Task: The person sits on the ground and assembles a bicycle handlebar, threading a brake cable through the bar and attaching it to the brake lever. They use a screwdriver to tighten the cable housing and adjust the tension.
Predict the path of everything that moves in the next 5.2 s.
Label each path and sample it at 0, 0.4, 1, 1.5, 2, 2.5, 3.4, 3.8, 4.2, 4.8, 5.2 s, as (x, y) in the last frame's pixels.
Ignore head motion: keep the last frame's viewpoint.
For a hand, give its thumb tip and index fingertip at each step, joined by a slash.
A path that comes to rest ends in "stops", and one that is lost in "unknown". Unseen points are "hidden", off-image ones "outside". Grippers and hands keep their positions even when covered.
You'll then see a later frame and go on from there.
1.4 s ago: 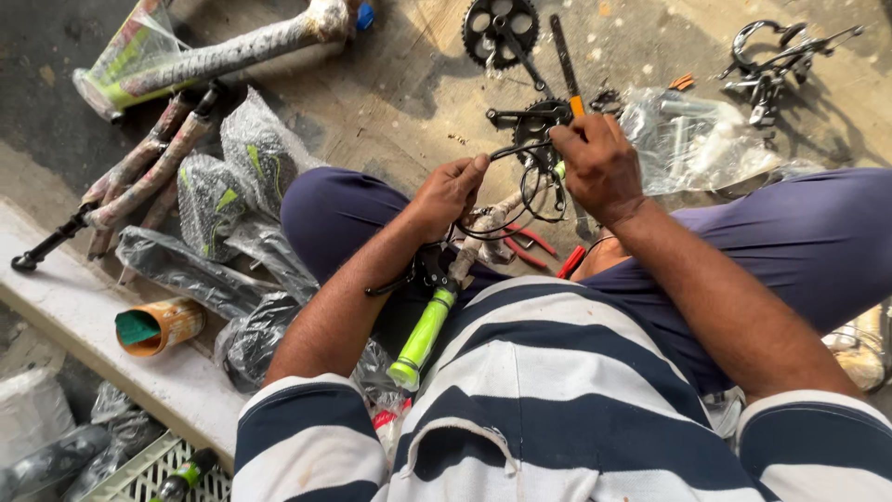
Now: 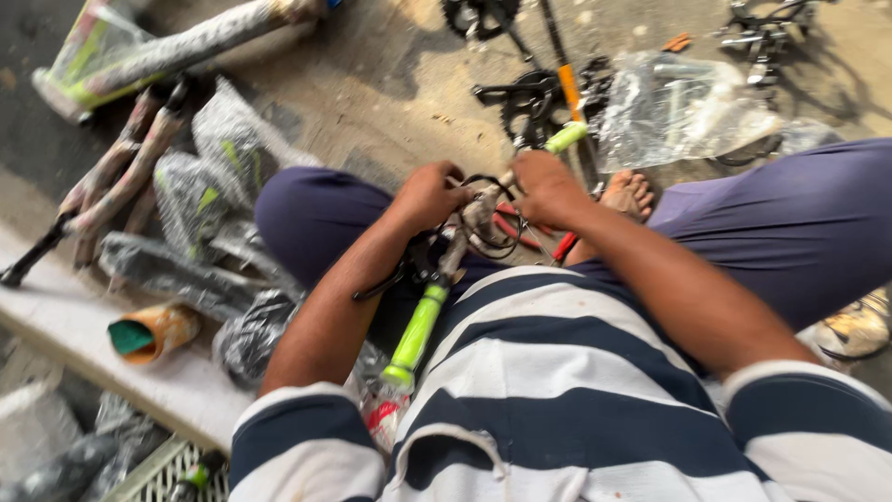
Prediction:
handlebar with green grips and brake cable: (477, 223) (503, 223) outside outside (882, 156) stops
clear plastic parts bag: (676, 112) (676, 112) (676, 112) (676, 112) (676, 112) (676, 112) (667, 176) (678, 192) (685, 191) (760, 171) (815, 153)
left hand: (469, 191)/(455, 177) (393, 123)/(400, 122) (354, 106)/(356, 117) (391, 110)/(391, 113) (302, 156)/(295, 168) (321, 143)/(308, 156) (334, 132)/(318, 145) (330, 142)/(314, 155) (326, 150)/(312, 158) stops
right hand: (517, 205)/(509, 173) (506, 193)/(491, 191) outside (873, 321)/outside (720, 154)/(771, 136) (810, 105)/(814, 106) (735, 195)/(748, 199) (728, 180)/(748, 193) (733, 192)/(737, 191) (803, 188)/(809, 187) outside

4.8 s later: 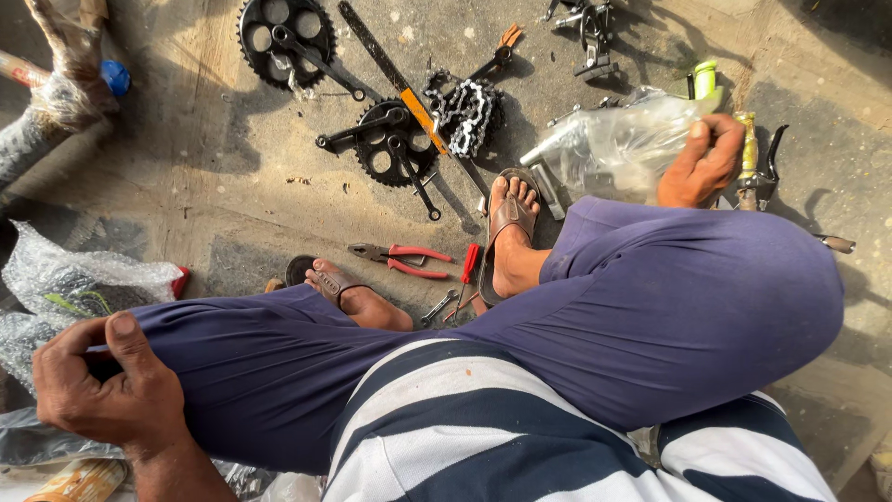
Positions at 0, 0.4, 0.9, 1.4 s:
clear plastic parts bag: (627, 146) (665, 137) (698, 92) (591, 219)
left hand: (134, 339)/(127, 344) (132, 341)/(125, 347) (123, 335)/(118, 344) (484, 275)/(423, 189)
right hand: (679, 133)/(685, 129) (754, 118)/(764, 111) (786, 90)/(815, 75) (636, 179)/(625, 156)

